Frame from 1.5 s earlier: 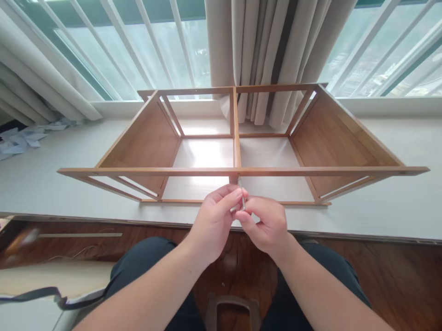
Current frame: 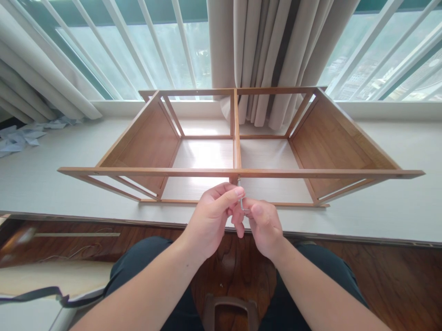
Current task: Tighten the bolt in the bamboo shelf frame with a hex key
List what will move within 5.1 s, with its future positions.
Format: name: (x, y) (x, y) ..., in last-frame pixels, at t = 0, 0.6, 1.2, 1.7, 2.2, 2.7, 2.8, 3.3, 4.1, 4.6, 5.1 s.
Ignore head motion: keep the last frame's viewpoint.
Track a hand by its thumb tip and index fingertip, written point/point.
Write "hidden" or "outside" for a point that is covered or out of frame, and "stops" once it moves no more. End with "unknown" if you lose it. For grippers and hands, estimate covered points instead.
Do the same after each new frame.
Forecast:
left hand: (246, 188)/(235, 207) (245, 189)/(237, 209) (243, 189)/(245, 202) (243, 188)/(246, 200) (244, 189)/(246, 199) (243, 188)/(242, 202) (244, 187)/(243, 203) (248, 187)/(244, 203) (246, 188)/(246, 204) (243, 187)/(246, 198) (244, 186)/(246, 199)
right hand: (253, 206)/(235, 227) (251, 210)/(239, 231) (246, 218)/(241, 227) (234, 215)/(240, 219) (235, 214)/(242, 220) (240, 213)/(242, 220) (243, 214)/(243, 224) (252, 207)/(241, 226) (255, 215)/(242, 226) (239, 218)/(242, 224) (239, 211)/(243, 222)

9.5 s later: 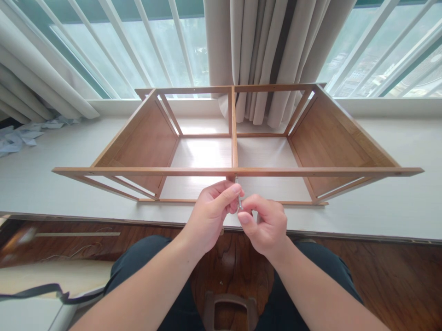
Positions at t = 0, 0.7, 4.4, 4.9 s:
left hand: (242, 185)/(237, 202) (241, 184)/(239, 202) (202, 204)/(219, 217) (198, 204)/(216, 219)

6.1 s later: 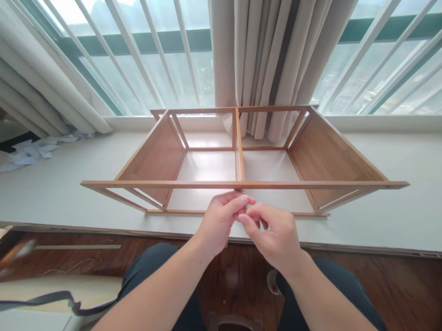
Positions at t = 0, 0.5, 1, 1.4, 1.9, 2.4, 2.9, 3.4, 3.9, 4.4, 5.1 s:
left hand: (251, 197)/(255, 204) (250, 196)/(254, 205) (252, 199)/(257, 208) (250, 199)/(252, 208) (249, 197)/(251, 209) (249, 196)/(249, 209) (252, 198)/(247, 212) (250, 197)/(254, 210) (250, 195)/(252, 211) stops
right hand: (242, 216)/(249, 226) (242, 228)/(253, 232) (240, 221)/(248, 227) (236, 223)/(249, 225) (236, 219)/(247, 224) (246, 218)/(247, 225) (249, 221)/(248, 225) (243, 223)/(253, 227) (237, 218)/(251, 224) (239, 217)/(251, 225) (242, 218)/(250, 225)

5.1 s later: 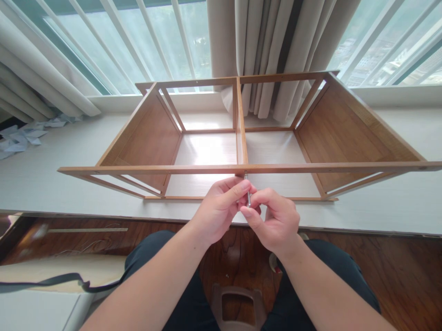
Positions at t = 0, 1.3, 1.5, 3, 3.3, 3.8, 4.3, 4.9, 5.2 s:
right hand: (243, 206)/(253, 213) (246, 207)/(253, 213) (248, 207)/(253, 213) (254, 207)/(252, 213) (257, 207)/(252, 214) (258, 207)/(251, 214) (257, 204)/(250, 212) (254, 209)/(254, 217) (250, 217)/(252, 213)

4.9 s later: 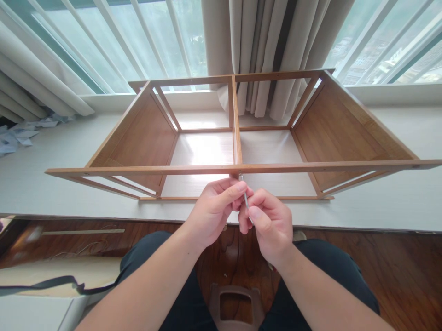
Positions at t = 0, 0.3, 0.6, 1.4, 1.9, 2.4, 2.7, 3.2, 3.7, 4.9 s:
right hand: (249, 210)/(249, 218) (244, 218)/(247, 214) (241, 212)/(247, 217) (231, 209)/(247, 216) (227, 209)/(245, 215) (229, 206)/(246, 215) (230, 207)/(246, 214) (234, 206)/(246, 215) (238, 205)/(247, 214) (244, 206)/(246, 213)

